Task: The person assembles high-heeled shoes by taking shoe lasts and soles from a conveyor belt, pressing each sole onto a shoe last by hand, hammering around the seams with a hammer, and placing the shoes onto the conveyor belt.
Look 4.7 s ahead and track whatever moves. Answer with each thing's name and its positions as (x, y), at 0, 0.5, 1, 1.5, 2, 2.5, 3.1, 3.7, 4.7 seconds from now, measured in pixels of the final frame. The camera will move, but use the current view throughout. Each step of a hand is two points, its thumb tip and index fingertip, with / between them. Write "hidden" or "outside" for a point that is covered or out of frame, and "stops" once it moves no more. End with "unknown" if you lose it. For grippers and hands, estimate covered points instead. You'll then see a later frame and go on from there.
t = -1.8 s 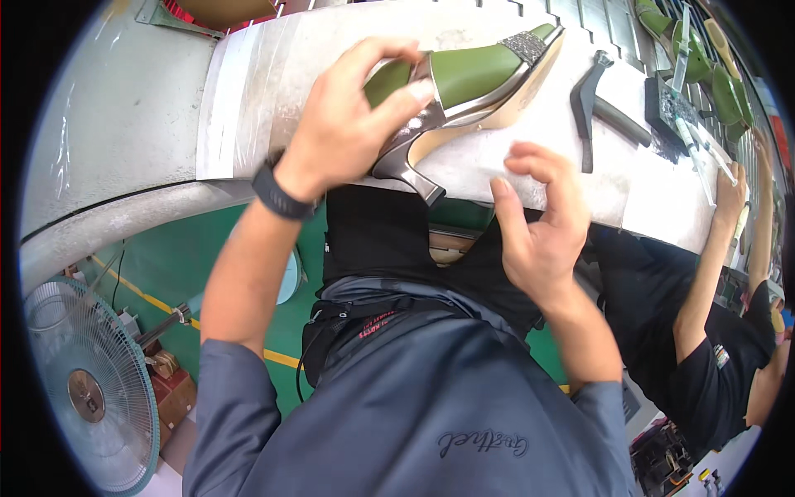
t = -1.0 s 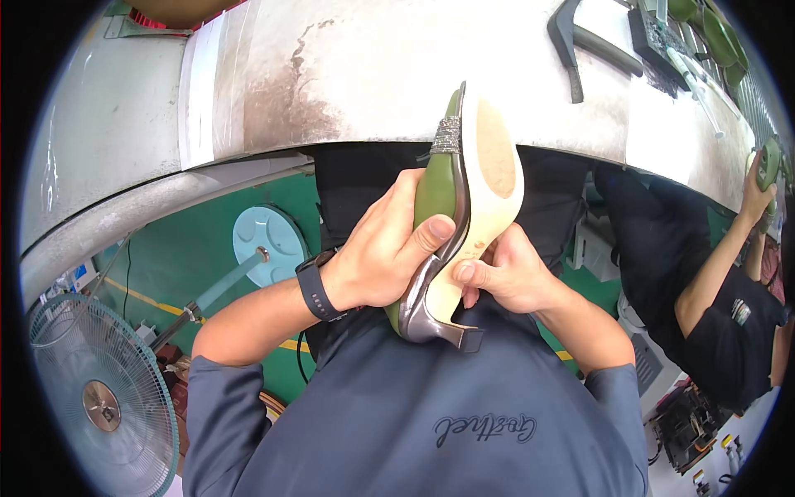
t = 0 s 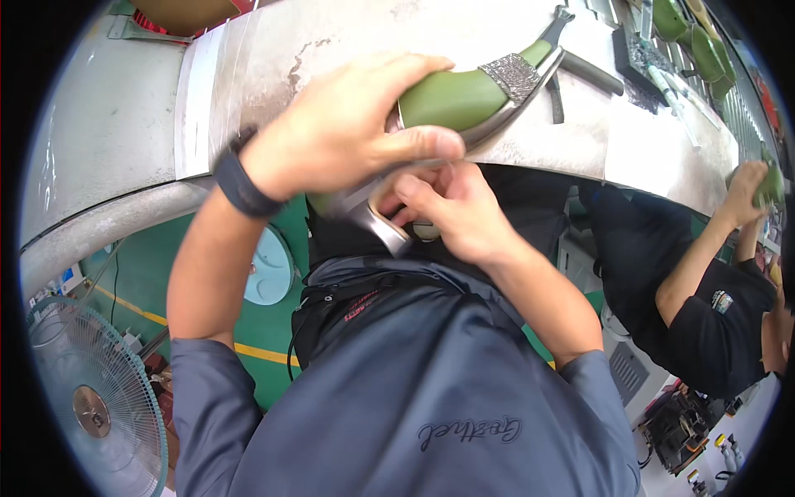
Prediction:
green shoe last with silver high-heeled shoe: (429, 130) (409, 107) (417, 102) (409, 102) (431, 102) (434, 102) (430, 98) (428, 98) (404, 107)
black cobbler's hammer: (566, 62) (566, 62) (566, 62) (558, 55) (578, 136) (569, 111) (597, 56) (530, 158) (453, 212)
left hand: (444, 146)/(436, 65) (403, 139)/(430, 40) (406, 145)/(424, 38) (416, 143)/(412, 38) (456, 127)/(487, 21) (448, 127)/(488, 22) (445, 140)/(486, 26) (448, 129)/(487, 13) (422, 95)/(427, 54)
right hand: (395, 188)/(387, 191) (443, 129)/(446, 49) (432, 125)/(447, 54) (571, 73)/(570, 40) (533, 109)/(535, 74) (515, 94)/(519, 56) (544, 49)/(536, 33) (492, 132)/(491, 80) (417, 187)/(411, 142)

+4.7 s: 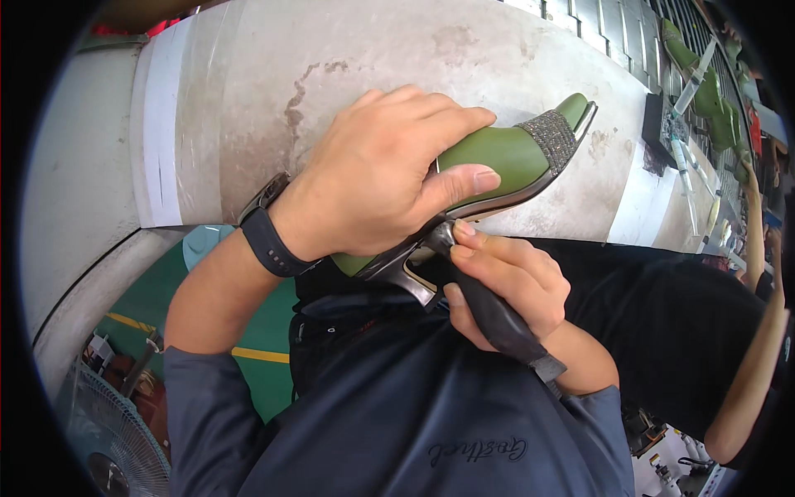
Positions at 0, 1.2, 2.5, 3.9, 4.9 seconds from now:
green shoe last with silver high-heeled shoe: (450, 184) (458, 167) (411, 314) (367, 128) (360, 134)
black cobbler's hammer: (492, 311) (630, 130) (602, 440) (524, 310) (531, 309)
left hand: (474, 175)/(484, 117) (515, 178)/(517, 83) (492, 364)/(503, 404) (415, 217)/(411, 194) (410, 209)/(411, 193)
right hand: (453, 275)/(462, 241) (598, 93)/(583, 92) (543, 419)/(557, 386) (470, 291)/(480, 251) (474, 293)/(468, 263)

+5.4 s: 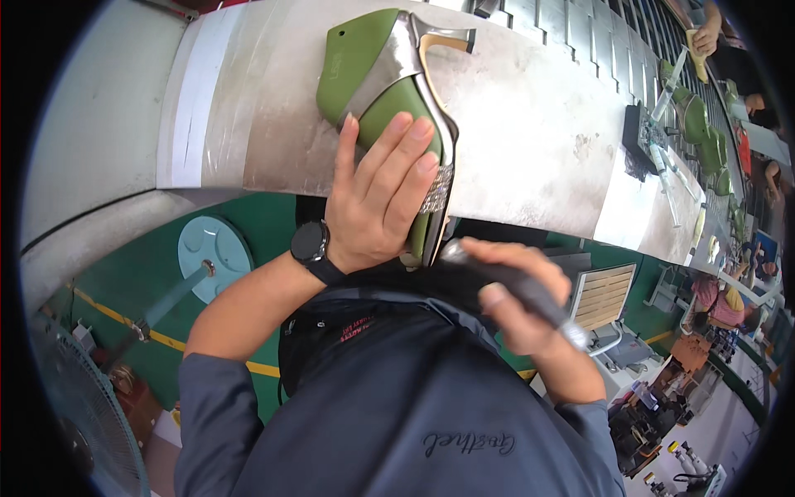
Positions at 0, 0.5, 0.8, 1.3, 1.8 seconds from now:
green shoe last with silver high-heeled shoe: (395, 109) (395, 119) (398, 123) (396, 126) (392, 114)
black cobbler's hammer: (522, 288) (556, 139) (539, 83) (517, 42) (518, 37)
left hand: (446, 209)/(431, 152) (447, 221)/(433, 172) (437, 215)/(443, 187) (437, 222)/(445, 190) (433, 213)/(433, 179)
right hand: (478, 284)/(478, 248) (521, 148)/(502, 126) (500, 98)/(482, 97) (468, 54)/(461, 60) (457, 43)/(457, 50)

